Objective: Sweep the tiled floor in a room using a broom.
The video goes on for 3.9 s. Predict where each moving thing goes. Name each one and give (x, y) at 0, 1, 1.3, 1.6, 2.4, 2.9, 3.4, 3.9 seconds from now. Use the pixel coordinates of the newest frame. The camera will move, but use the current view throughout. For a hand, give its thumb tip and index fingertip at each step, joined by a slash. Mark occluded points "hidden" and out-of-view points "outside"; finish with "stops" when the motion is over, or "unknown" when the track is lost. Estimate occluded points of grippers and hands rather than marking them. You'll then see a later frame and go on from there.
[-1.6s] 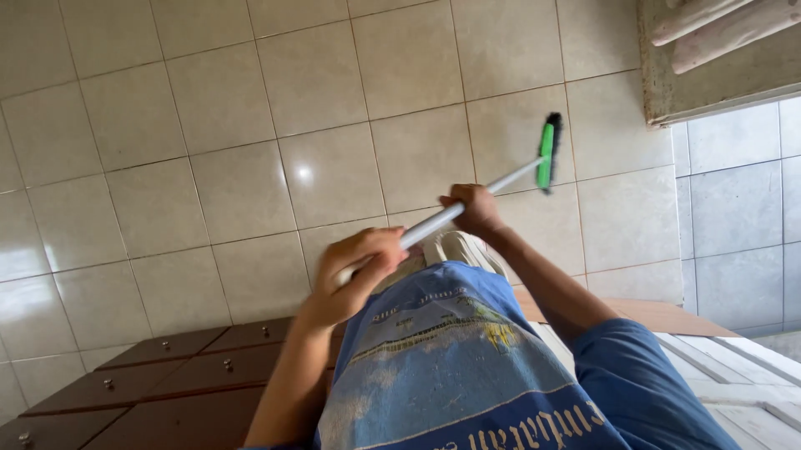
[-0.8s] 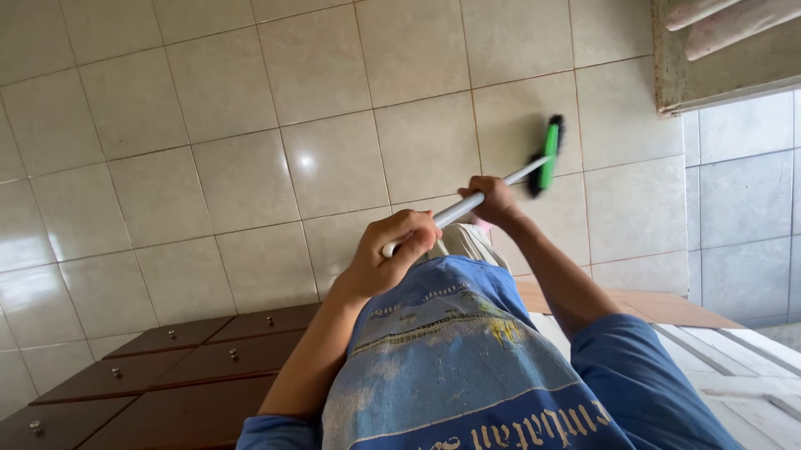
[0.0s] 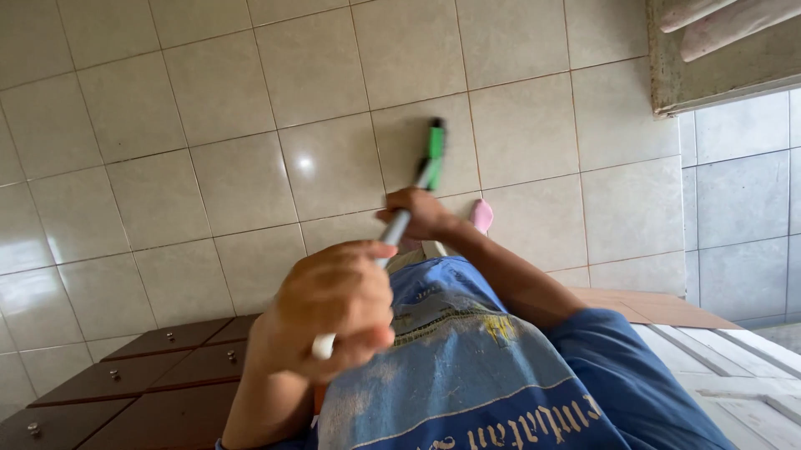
broom with green head and grey handle: (414, 191) (412, 192) (521, 177) (395, 195) (486, 185) (273, 243) (416, 162) (215, 89)
left hand: (395, 328)/(385, 320) (403, 320)/(391, 316) (441, 237)/(439, 245) (287, 423)/(313, 386) (370, 254)/(378, 266) (308, 374)/(285, 357) (294, 260)/(309, 271) (275, 107)/(251, 113)
right hand: (381, 217)/(398, 216) (379, 213)/(396, 212) (468, 187)/(482, 193) (348, 219)/(370, 219) (436, 194)/(452, 198) (274, 268)/(291, 256) (383, 186)/(399, 186) (237, 137)/(260, 127)

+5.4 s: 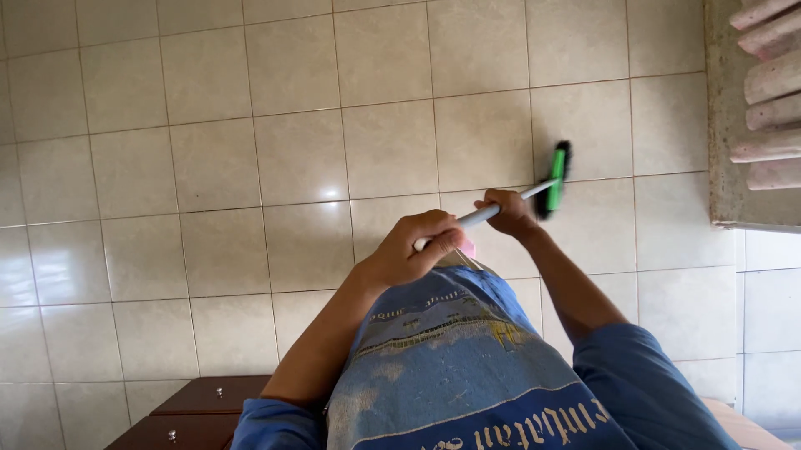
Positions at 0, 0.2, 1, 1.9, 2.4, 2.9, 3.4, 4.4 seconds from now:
broom with green head and grey handle: (519, 196) (497, 186) (503, 194) (437, 187) (357, 180) (411, 162) (402, 53) outside
left hand: (458, 247)/(461, 252) (418, 260)/(417, 267) (444, 229)/(444, 231) (394, 261)/(389, 264) (196, 300)/(231, 296) (346, 227)/(342, 231) outside/(284, 24) outside
right hand: (471, 207)/(485, 212) (442, 204)/(459, 210) (459, 207)/(471, 211) (406, 213)/(422, 214) (320, 216)/(337, 215) (379, 192)/(396, 192) (356, 134)/(370, 133) (372, 56)/(385, 61)

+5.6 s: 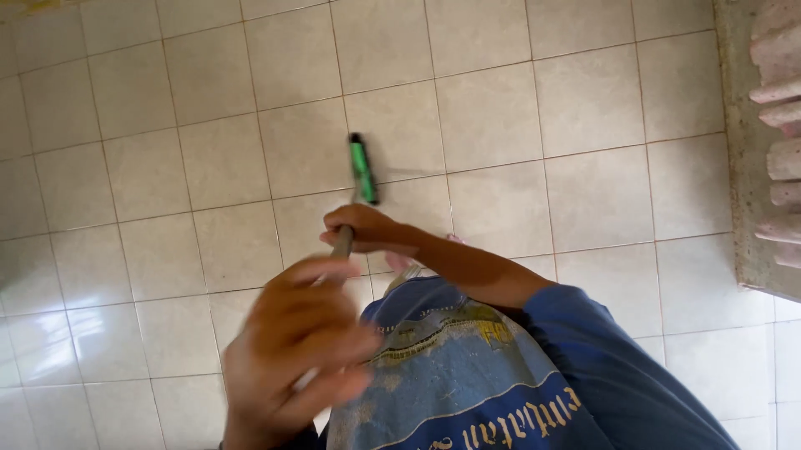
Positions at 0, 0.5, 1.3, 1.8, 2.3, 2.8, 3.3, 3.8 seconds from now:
broom with green head and grey handle: (352, 210) (515, 200) (367, 171) (421, 165) (296, 141) (474, 98) (357, 76) (512, 114)
left hand: (358, 369)/(368, 340) (466, 260)/(464, 268) (377, 265)/(368, 259) (288, 218)/(292, 223) (295, 224)/(289, 213) (388, 126)/(390, 138) (427, 126)/(418, 115) (420, 136)/(422, 145)
right hand: (329, 242)/(350, 236) (465, 215)/(481, 217) (351, 211)/(370, 207) (393, 187)/(406, 191) (297, 182)/(319, 179) (430, 137)/(445, 143) (339, 128)/(354, 126) (461, 150)/(474, 155)

